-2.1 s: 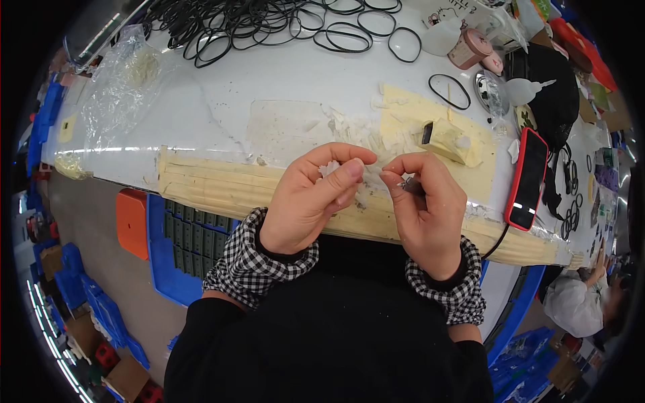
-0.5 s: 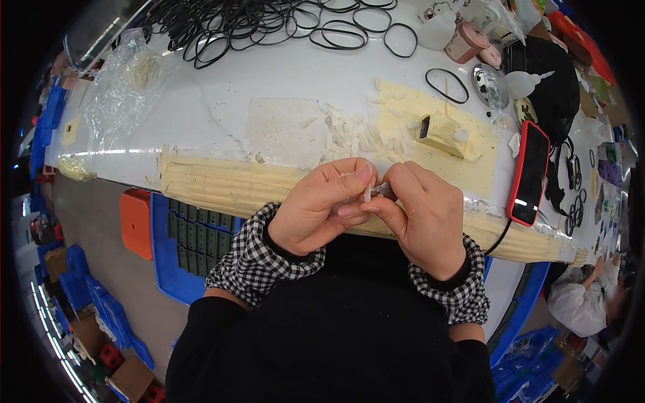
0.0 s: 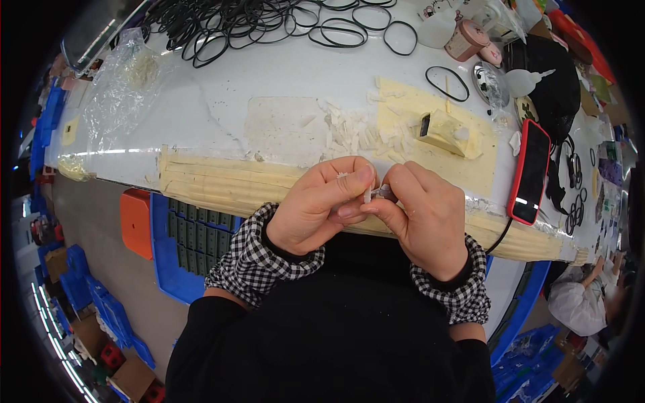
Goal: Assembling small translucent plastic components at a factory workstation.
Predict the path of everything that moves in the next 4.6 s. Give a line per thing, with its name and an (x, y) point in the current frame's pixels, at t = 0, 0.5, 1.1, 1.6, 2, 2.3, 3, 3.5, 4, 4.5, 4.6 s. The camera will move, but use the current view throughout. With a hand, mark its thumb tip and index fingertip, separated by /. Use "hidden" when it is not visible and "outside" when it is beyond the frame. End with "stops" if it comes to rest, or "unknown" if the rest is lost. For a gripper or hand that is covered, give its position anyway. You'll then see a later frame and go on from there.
small metal blade tool: (384, 191) (396, 187) (411, 213) (413, 223) (393, 240) (397, 231) (399, 190) (390, 194) stops
handful of translucent plastic pieces: hidden (318, 177) (345, 176) (343, 174) (339, 174) (340, 175) (347, 179) stops
small translucent plastic piece: hidden hidden (386, 176) (379, 180) (374, 182) (378, 182) (374, 193) stops
left hand: (364, 165)/(364, 192) (320, 139)/(341, 149) (370, 174)/(380, 177) (364, 170)/(376, 176) (362, 170)/(375, 178) (364, 173)/(379, 176) (367, 169)/(375, 186) (366, 178)/(372, 187) stops
right hand: (361, 206)/(390, 192) (395, 192)/(403, 185) (400, 188)/(401, 183) (381, 190)/(399, 192) (375, 199)/(388, 195) (384, 196)/(387, 189) (364, 209)/(400, 188) (364, 210)/(395, 195) stops

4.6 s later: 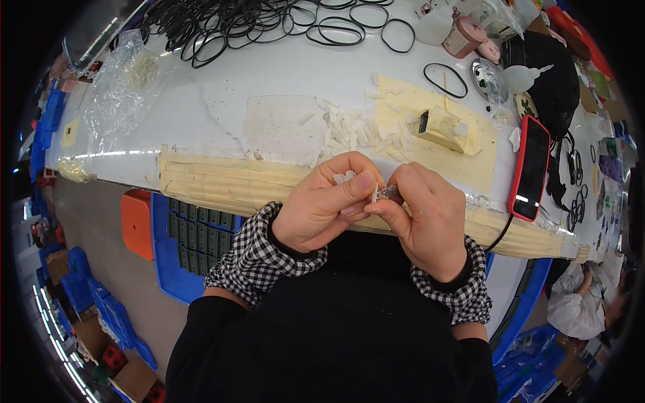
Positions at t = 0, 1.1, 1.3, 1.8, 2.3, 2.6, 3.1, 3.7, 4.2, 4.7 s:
small metal blade tool: (390, 191) (420, 176) (430, 206) (425, 232) (393, 193) (390, 193) (389, 192) (389, 191) (452, 168) (400, 160)
handful of translucent plastic pieces: (344, 177) (324, 162) (344, 173) (344, 180) (342, 178) (338, 178) (334, 176) (335, 176) (326, 180) (314, 159)
small translucent plastic piece: hidden hidden (391, 176) (386, 194) (374, 195) (372, 196) (371, 193) (371, 194) hidden hidden
left hand: (367, 173)/(370, 184) (347, 150)/(364, 158) (371, 167)/(385, 174) (373, 173)/(381, 182) (368, 165)/(369, 191) (368, 165)/(369, 190) (366, 165)/(371, 186) (367, 166)/(363, 189) (330, 141)/(346, 162) (336, 146)/(353, 152)
right hand: (363, 210)/(395, 195) (403, 173)/(410, 165) (383, 187)/(407, 185) (368, 210)/(400, 198) (365, 208)/(396, 191) (365, 208)/(394, 191) (365, 208)/(397, 191) (364, 207)/(395, 190) (429, 166)/(443, 159) (397, 167)/(405, 158)

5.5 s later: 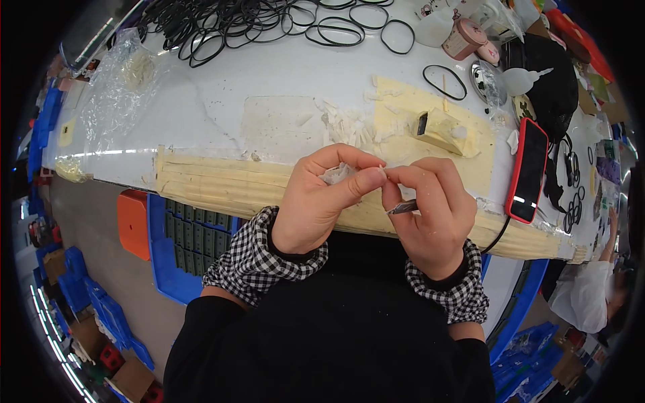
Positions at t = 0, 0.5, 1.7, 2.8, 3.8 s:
small metal blade tool: (404, 208) (402, 184) (392, 187) (445, 190) (424, 203)
handful of translucent plastic pieces: (338, 174) (335, 172) (342, 178) (326, 164) (345, 180)
small translucent plastic piece: (387, 169) (378, 180) (377, 190) (357, 173) hidden
left hand: (374, 166)/(380, 165) (363, 168)/(381, 169) (365, 177)/(379, 178) (348, 158)/(358, 165) (369, 179)/(379, 189)
right hand: (391, 181)/(399, 173) (374, 195)/(398, 181) (368, 201)/(397, 189) (413, 192)/(436, 187) (382, 207)/(390, 199)

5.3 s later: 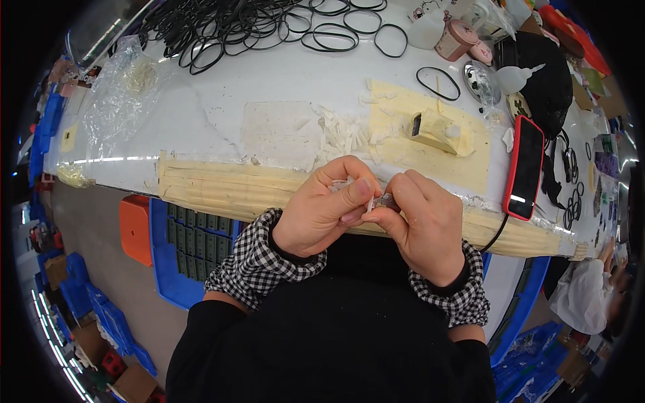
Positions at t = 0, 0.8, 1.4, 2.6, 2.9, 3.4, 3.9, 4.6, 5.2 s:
small metal blade tool: (386, 200) (433, 185) (418, 200) (393, 201) (392, 200) (461, 182) (450, 192) (418, 202) (395, 189)
handful of translucent plastic pieces: (342, 184) (328, 185) (346, 180) (344, 184) (343, 183) (337, 175) (322, 178) (342, 175) (343, 177)
small translucent plastic piece: hidden hidden hidden hidden hidden hidden hidden (386, 173) (376, 192)
left hand: (364, 182)/(370, 189) (329, 146)/(349, 162) (372, 172)/(377, 186) (371, 178)/(370, 198) (371, 176)/(366, 197) (362, 162)/(365, 184) (315, 136)/(334, 162) (370, 168)/(381, 171) (368, 169)/(371, 187)
right hand: (360, 216)/(398, 202) (430, 191)/(435, 183) (378, 209)/(401, 193) (372, 216)/(397, 199) (371, 215)/(398, 200) (436, 185)/(450, 180) (435, 194)/(442, 190) (395, 183)/(405, 180) (370, 206)/(401, 191)

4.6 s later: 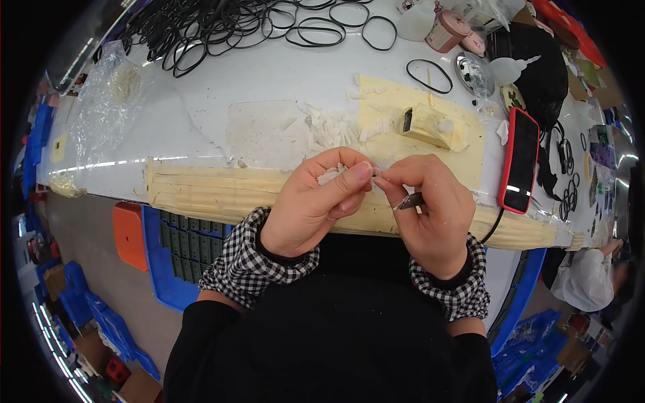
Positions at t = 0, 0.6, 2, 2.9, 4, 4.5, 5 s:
small metal blade tool: (410, 201) (386, 188) (382, 196) (406, 171) (417, 183) (420, 188) (416, 191)
handful of translucent plastic pieces: (331, 175) (332, 178) (325, 184) (314, 179) (286, 168) (157, 146) (123, 85)
small translucent plastic piece: (377, 172) (367, 192) (364, 201) hidden hidden hidden hidden
left hand: (359, 167)/(371, 170) (357, 168)/(361, 187) (359, 178)/(360, 194) (313, 142)/(331, 165) (275, 125)/(302, 142) (140, 115)/(158, 114) (107, 95)/(107, 94)
right hand: (386, 182)/(396, 179) (361, 206)/(392, 189) (361, 212)/(389, 196) (412, 173)/(406, 156) (422, 185)/(417, 166) (412, 178)/(410, 167) (405, 183)/(406, 175)

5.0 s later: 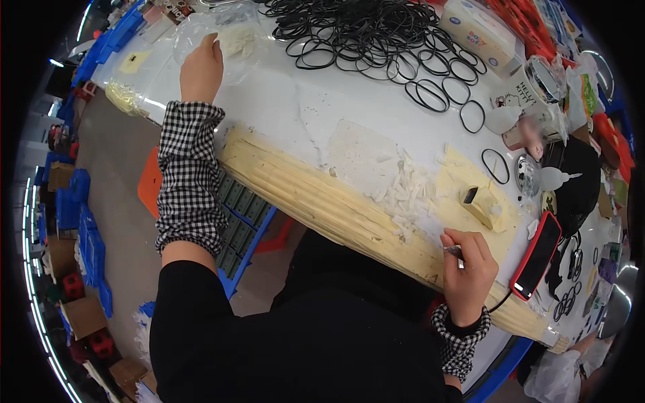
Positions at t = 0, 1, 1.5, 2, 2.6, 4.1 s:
small metal blade tool: (455, 252) (450, 252) (460, 248) (466, 244) (459, 236) (437, 236)
small translucent plastic piece: hidden hidden hidden (445, 215) (437, 220) (430, 233)
left hand: (217, 43)/(215, 42) (406, 206)/(424, 172) (420, 203)/(426, 197) (435, 203)/(440, 207) (432, 203)/(439, 213) (431, 213)/(433, 221)
right hand: (448, 243)/(452, 236) (445, 247)/(449, 238) (456, 246)/(460, 236) (455, 227)/(461, 218) (433, 237)/(451, 228) (418, 242)/(440, 239)

